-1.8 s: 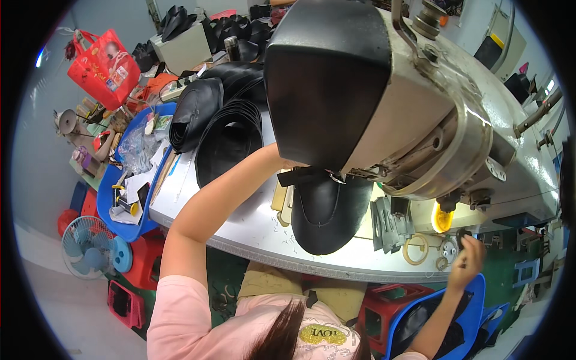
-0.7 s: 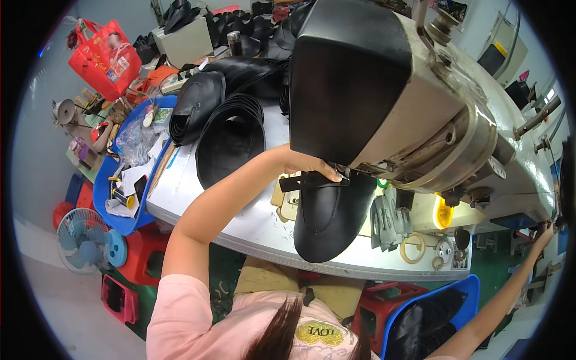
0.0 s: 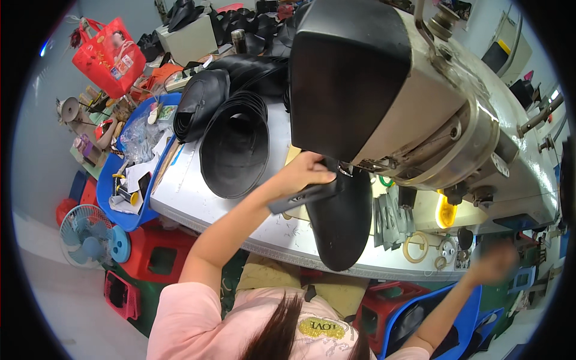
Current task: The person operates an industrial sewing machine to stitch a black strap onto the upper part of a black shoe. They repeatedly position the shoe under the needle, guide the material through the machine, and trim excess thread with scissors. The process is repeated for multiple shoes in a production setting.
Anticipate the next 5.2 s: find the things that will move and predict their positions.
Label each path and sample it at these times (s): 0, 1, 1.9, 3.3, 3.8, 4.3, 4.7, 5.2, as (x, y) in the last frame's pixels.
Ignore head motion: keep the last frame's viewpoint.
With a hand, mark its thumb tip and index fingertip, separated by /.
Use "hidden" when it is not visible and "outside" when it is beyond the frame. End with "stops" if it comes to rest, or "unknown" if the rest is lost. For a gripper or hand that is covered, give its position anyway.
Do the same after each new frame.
black shoe upper with strap: (340, 216) (302, 214) (283, 203) (309, 211) (315, 213) (318, 213) (324, 213) (329, 220)
small thread scissors: hidden (388, 254) (347, 237) (359, 232) (366, 234) (368, 231) (369, 233) (368, 238)
left hand: (332, 180)/(338, 167) (276, 222)/(285, 211) (268, 226)/(289, 224) (285, 230)/(302, 225) (292, 232)/(313, 230) (312, 251)/(316, 238) (297, 277)/(305, 268) (315, 257)/(323, 250)
right hand: (504, 249)/(505, 244) (372, 261)/(377, 242) (326, 236)/(324, 234) (329, 248)/(332, 220) (335, 248)/(340, 220) (337, 247)/(341, 219) (333, 249)/(340, 220) (334, 252)/(340, 223)

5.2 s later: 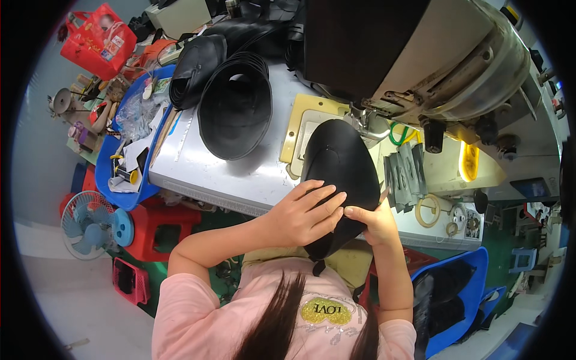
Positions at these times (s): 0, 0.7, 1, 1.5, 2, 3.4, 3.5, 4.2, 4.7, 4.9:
black shoe upper with strap: (341, 177) (337, 182) (338, 182) (336, 182) (335, 183) (326, 194) (325, 193) (330, 199) (329, 204) (333, 201)
right hand: (348, 212)/(352, 181) (348, 205)/(347, 184) (346, 207)/(348, 182) (344, 208)/(347, 182) (344, 208)/(348, 183) (353, 212)/(348, 186) (353, 210)/(346, 187) (353, 216)/(350, 191) (350, 223)/(347, 192) (354, 221)/(350, 191)

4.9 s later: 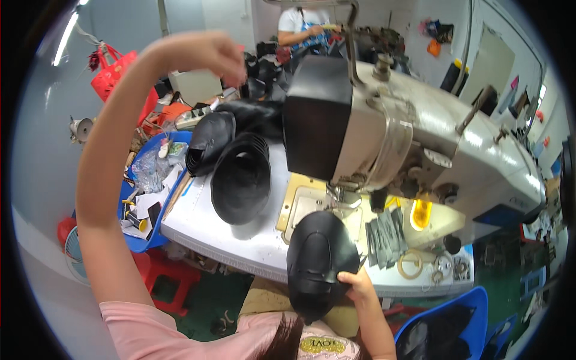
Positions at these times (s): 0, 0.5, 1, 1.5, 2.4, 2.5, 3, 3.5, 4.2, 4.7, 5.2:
black shoe upper with strap: (321, 261) (322, 256) (319, 261) (319, 237) (339, 231) (338, 231) (340, 231) (341, 225) (341, 228) stops
small thread scissors: (362, 264) (361, 257) (361, 260) (354, 244) (373, 224) (374, 224) (374, 223) (439, 254) (449, 264) (456, 270) hidden
left hand: (240, 81)/(242, 80) (308, 267)/(316, 261) (286, 258)/(273, 228) (307, 266)/(314, 260) (331, 210)/(335, 204) (330, 210)/(335, 205) (330, 207)/(334, 203) (326, 198)/(327, 197) (325, 202)/(330, 200) (327, 201)/(330, 199) (333, 207)/(333, 204)
right hand: (339, 277)/(337, 253) (340, 272)/(334, 248) (344, 273)/(337, 250) (324, 259)/(327, 237) (355, 226)/(361, 222) (355, 225)/(362, 221) (356, 219)/(361, 221) (446, 242)/(446, 240) (543, 225)/(544, 227) (456, 259)/(455, 248) (526, 235)/(529, 231)

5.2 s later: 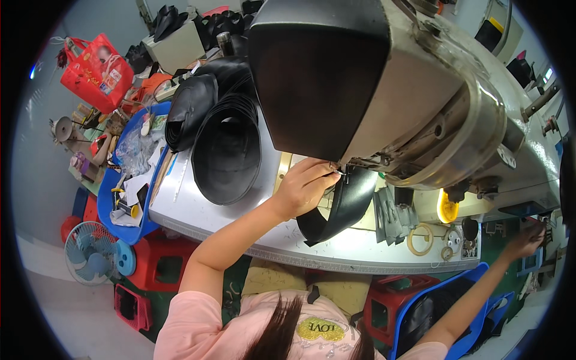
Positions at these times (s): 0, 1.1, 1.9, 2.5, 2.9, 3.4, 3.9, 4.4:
black shoe upper with strap: (342, 207) (307, 214) (283, 243) (254, 209) (229, 161) stops
black shoe upper: (192, 110) (192, 110) (192, 110) (192, 110) (192, 110) (192, 110) (200, 103) (158, 124)
small thread scissors: hidden (448, 250) (334, 223) (317, 198) (302, 190) (312, 208) (343, 235) (395, 236)
left hand: (334, 181)/(334, 177) (286, 186)/(295, 181) (292, 221)/(294, 212) (159, 216)/(171, 181) outside outside/(272, 358) (176, 110)/(178, 111) (134, 142)/(141, 133)
right hand: (537, 225)/(539, 220) (449, 251)/(457, 231) (331, 226)/(341, 224) (300, 204)/(307, 212) (288, 193)/(283, 188) (300, 212)/(295, 211) (341, 233)/(338, 230) (387, 230)/(389, 231)

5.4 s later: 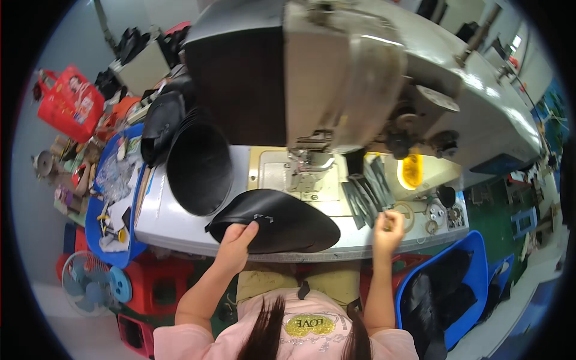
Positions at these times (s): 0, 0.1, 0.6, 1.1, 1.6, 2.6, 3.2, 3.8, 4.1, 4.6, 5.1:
black shoe upper: (275, 222) (273, 219) (290, 216) (290, 216) (293, 217) (287, 206) (308, 206) (298, 205) (298, 205) hidden hidden
black leather strap: (376, 200) (384, 216) (296, 251) (299, 251) (285, 250) (269, 235) (269, 213) hidden hidden hidden hidden
small thread scissors: (388, 223) (411, 230) (332, 233) (334, 234) (346, 209) (331, 194) (348, 183) (345, 184) (345, 184) (397, 214) (420, 216)
left hand: (254, 224)/(264, 222) (262, 222)/(273, 223) (296, 227)/(301, 240) (303, 232)/(304, 247) (299, 230)/(302, 226) (290, 217)/(290, 206) (297, 186)/(299, 178) unknown
right hand: (382, 214)/(386, 216) (401, 217)/(404, 213) (314, 227)/(317, 230) (316, 228)/(322, 231) (321, 235)/(320, 215) (301, 217)/(300, 196) (328, 187)/(332, 178) (325, 180)/(333, 172) (323, 179)/(336, 172) (383, 195)/(378, 194) (535, 160)/(534, 162)

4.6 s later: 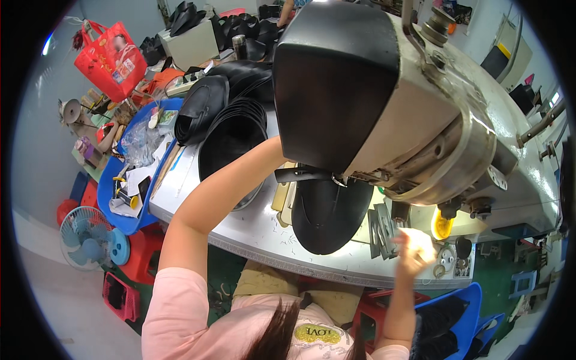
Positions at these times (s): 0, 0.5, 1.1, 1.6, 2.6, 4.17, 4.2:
black shoe upper: hidden hidden hidden (330, 220) (339, 218) (286, 242) (287, 243)
black leather strap: hidden hidden hidden (301, 189) (301, 204) (267, 209) (268, 210)
small thread scissors: (416, 254) (435, 260) (453, 266) (454, 266) (457, 265) (320, 275) (319, 276)
right hand: (408, 233)/(403, 231) (549, 227)/(548, 229) (457, 259)/(458, 246) (499, 253)/(501, 246) (462, 254)/(467, 242) (319, 281)/(324, 273) (315, 285)/(320, 276)

